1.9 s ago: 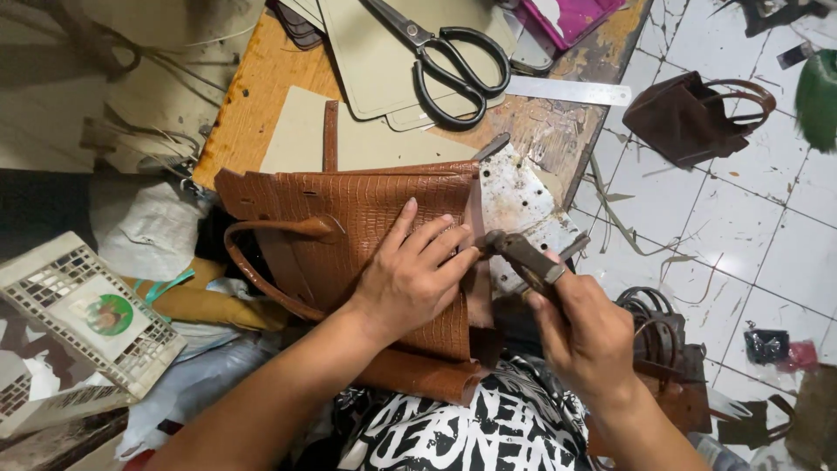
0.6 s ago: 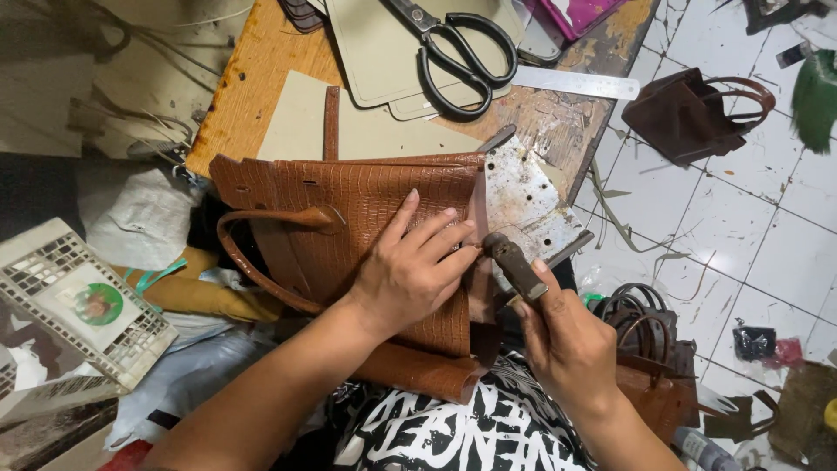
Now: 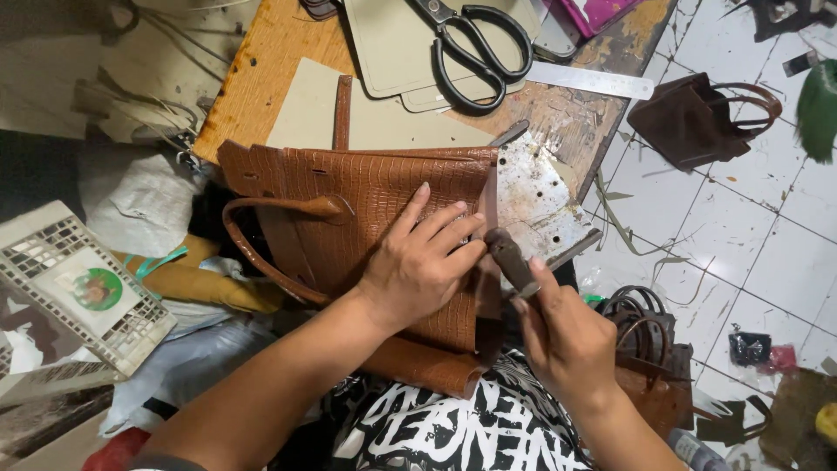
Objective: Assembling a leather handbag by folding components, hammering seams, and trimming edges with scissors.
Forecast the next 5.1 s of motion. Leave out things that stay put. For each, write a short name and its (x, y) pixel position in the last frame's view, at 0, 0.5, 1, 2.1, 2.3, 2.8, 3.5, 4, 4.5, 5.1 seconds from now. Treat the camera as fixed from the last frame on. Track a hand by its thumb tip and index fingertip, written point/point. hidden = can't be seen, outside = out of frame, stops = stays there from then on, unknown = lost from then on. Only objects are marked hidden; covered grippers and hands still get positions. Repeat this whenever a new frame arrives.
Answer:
wooden-handled hammer: (515, 267) (510, 260) (530, 261) (541, 263) (537, 260) (530, 259) (534, 275) (607, 151) (591, 129) (607, 147)
left hand: (470, 254)/(478, 240) (473, 251)/(475, 240) (470, 255)/(480, 234) (471, 255)/(479, 239) (470, 254)/(479, 239) (469, 251)/(476, 237) (466, 251)/(479, 237) (480, 283)/(472, 247) (481, 301)/(449, 281) (466, 294)/(438, 275)
right hand: (528, 297)/(543, 257) (521, 287)/(539, 248) (533, 287)/(548, 249) (539, 294)/(556, 257) (538, 291)/(555, 254) (526, 287)/(543, 249) (531, 297)/(548, 256) (577, 178)/(596, 142) (556, 164)/(578, 133) (477, 266)/(480, 261)

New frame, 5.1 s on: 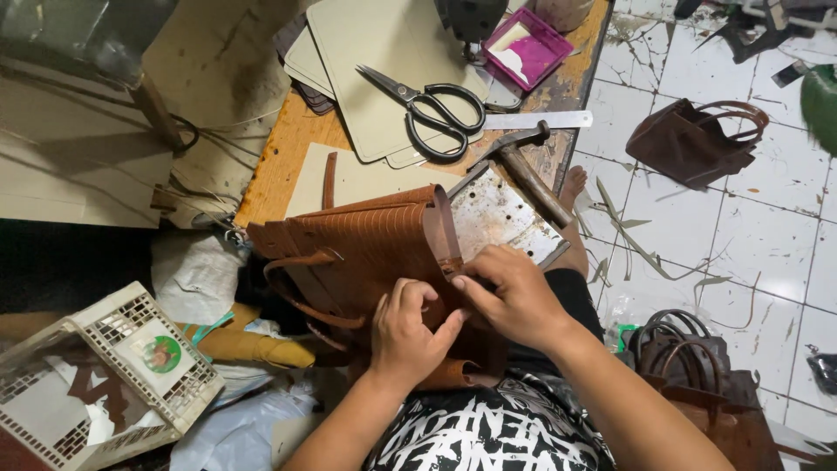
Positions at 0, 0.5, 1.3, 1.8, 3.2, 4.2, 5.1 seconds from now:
tan crocodile-embossed leather handbag: (382, 272) (370, 289) (373, 329) (390, 338) (374, 349) (430, 320) (367, 329)
left hand: (460, 314)/(432, 298) (406, 326)/(389, 330) (203, 322)/(188, 370) (256, 305)/(238, 344) (253, 302)/(235, 341) (373, 282)/(359, 290) (454, 217)/(446, 206)
right hand: (459, 284)/(463, 281) (437, 280)/(439, 289) (482, 239)/(479, 239) (488, 261)/(477, 238) (487, 305)/(480, 308) (497, 248)/(507, 213) (466, 305)/(450, 288)

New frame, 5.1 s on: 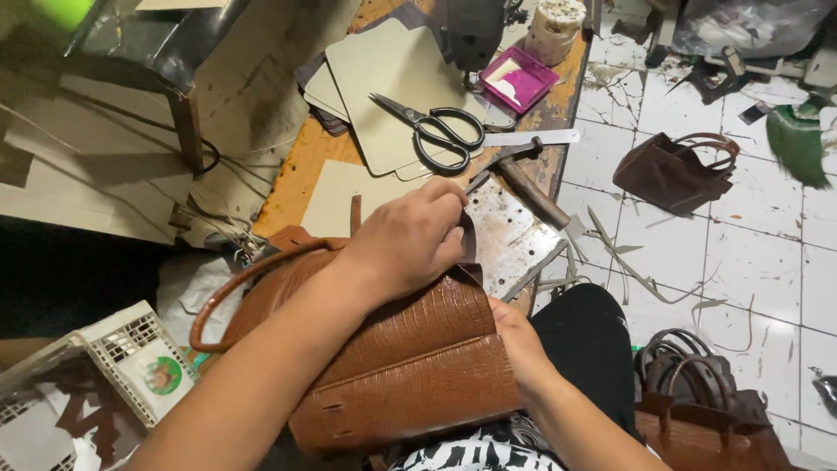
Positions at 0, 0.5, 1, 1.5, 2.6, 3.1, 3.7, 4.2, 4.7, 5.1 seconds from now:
tan crocodile-embossed leather handbag: (379, 340) (424, 323) (436, 328) (418, 340) (421, 344) (425, 342) (422, 343) (413, 348) (415, 352) (395, 346)
square perforated metal plate: (507, 235) (507, 235) (507, 235) (507, 235) (480, 247) (485, 251) (492, 258) (491, 262) (494, 261) (507, 243)
left hand: (455, 230)/(449, 222) (499, 247)/(489, 225) (433, 329)/(414, 287) (446, 350)/(412, 268) (423, 336)/(418, 304) (419, 343)/(413, 312) (416, 335)/(407, 310) (419, 353)/(410, 325) (420, 362)/(403, 339) (383, 363)/(378, 338)
right hand: (472, 320)/(455, 305) (510, 313)/(503, 305) (512, 314)/(518, 306) (494, 328)/(497, 321) (501, 310)/(544, 279) (483, 315)/(529, 310) (479, 318)/(532, 316) (488, 324)/(538, 319) (486, 326)/(534, 318) (518, 339)/(531, 330)

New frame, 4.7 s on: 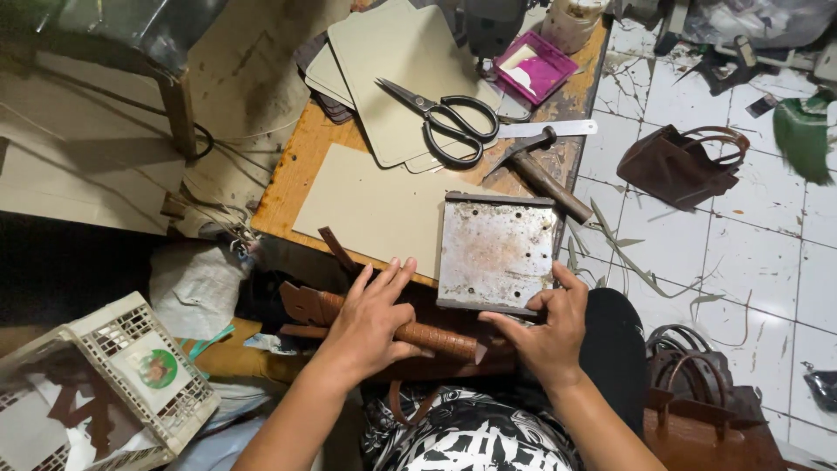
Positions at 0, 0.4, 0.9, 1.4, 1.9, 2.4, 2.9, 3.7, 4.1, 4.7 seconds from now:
tan crocodile-embossed leather handbag: (412, 344) (392, 340) (371, 331) (384, 323) (438, 292) (423, 295) (413, 323) (418, 311) (403, 310) (399, 308)
square perforated metal plate: (496, 254) (518, 231) stops
left hand: (417, 354)/(400, 331) (379, 356)/(375, 331) (369, 346)/(345, 308) (319, 295)/(312, 252) (423, 202)/(421, 149) (500, 255)/(469, 167) (476, 222)/(454, 221) (481, 221)/(454, 217) (314, 298)/(287, 279) (346, 395)/(355, 392)
right hand: (485, 319)/(534, 311) (519, 335)/(533, 326) (473, 352)/(453, 324) (486, 331)/(474, 330) (501, 308)/(477, 311) (490, 326)/(471, 326) (466, 401)/(442, 394) (492, 282)/(487, 277) (464, 305)/(468, 267) (476, 303)/(469, 251)

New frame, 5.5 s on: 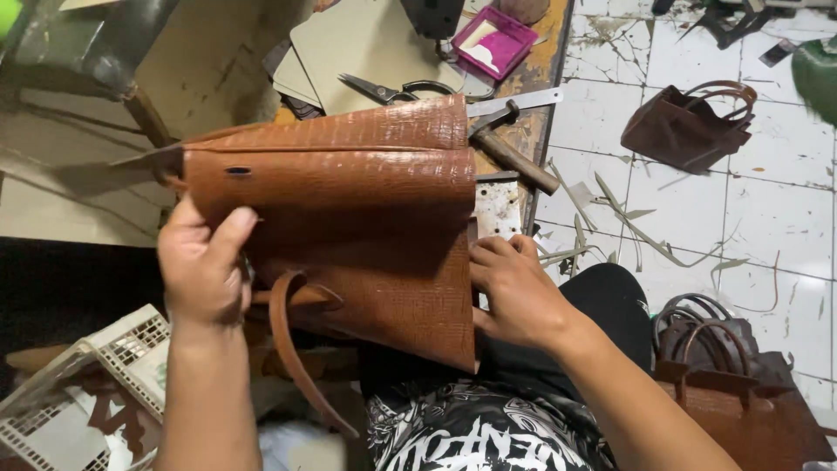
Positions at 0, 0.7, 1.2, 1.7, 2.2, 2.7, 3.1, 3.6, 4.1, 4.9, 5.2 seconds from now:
tan crocodile-embossed leather handbag: (347, 235) (384, 206) (379, 211) (380, 217) (378, 217) (379, 218) (379, 217) (378, 214) (378, 213) (384, 218) (383, 221)
left hand: (249, 212)/(233, 185) (471, 270)/(495, 222) (459, 273)/(464, 242) (463, 273)/(464, 246) (466, 276)/(463, 252) (465, 276)/(462, 250) (455, 257)/(459, 248) (458, 240)/(460, 239) (457, 243)/(463, 236) (461, 248)/(464, 242) (460, 250)/(465, 243)
right hand: (457, 309)/(464, 287) (475, 315)/(469, 286) (458, 315)/(463, 285) (478, 261)/(477, 249) (477, 263)/(478, 257) (479, 267)/(473, 253) (480, 267)/(471, 252) (479, 267)/(467, 251) (480, 259)/(474, 248) (511, 185)/(528, 165) (523, 170)/(535, 168)

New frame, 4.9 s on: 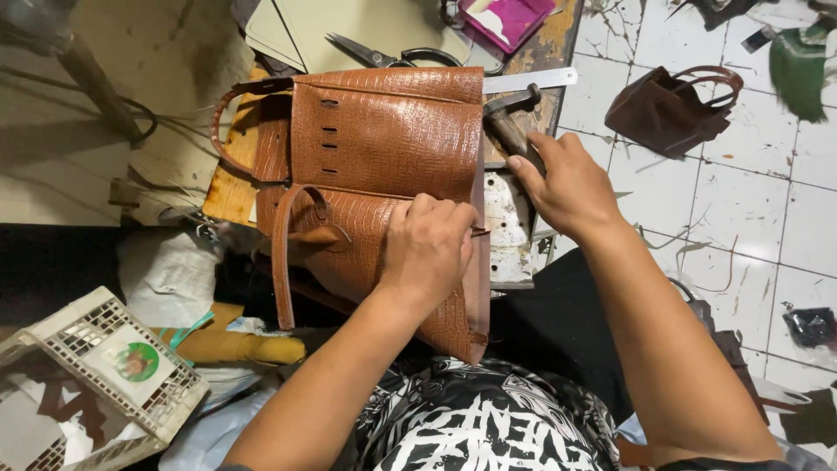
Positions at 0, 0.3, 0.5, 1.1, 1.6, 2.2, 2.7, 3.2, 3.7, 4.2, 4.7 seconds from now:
wooden-handled hammer: (514, 133) (524, 127) (558, 120) (528, 244) (514, 243) (505, 238) (496, 236) (501, 233) stops
left hand: (463, 231)/(467, 225) (462, 234)/(468, 227) (460, 236)/(466, 227) (461, 231)/(467, 231) (461, 240)/(463, 239) (453, 241)/(461, 237) (455, 247)/(461, 236) (466, 257)/(462, 234) (465, 260)/(466, 230) (463, 264)/(465, 232) (462, 267)/(466, 230)
right hand: (516, 163)/(533, 140) (529, 147)/(539, 144) (575, 148)/(569, 149) (526, 275)/(540, 237) (524, 278)/(533, 242) (508, 269)/(518, 234) (508, 266)/(516, 230) (505, 266)/(514, 229) (506, 268)/(519, 231) (507, 271)/(520, 235) (509, 274)/(522, 238)

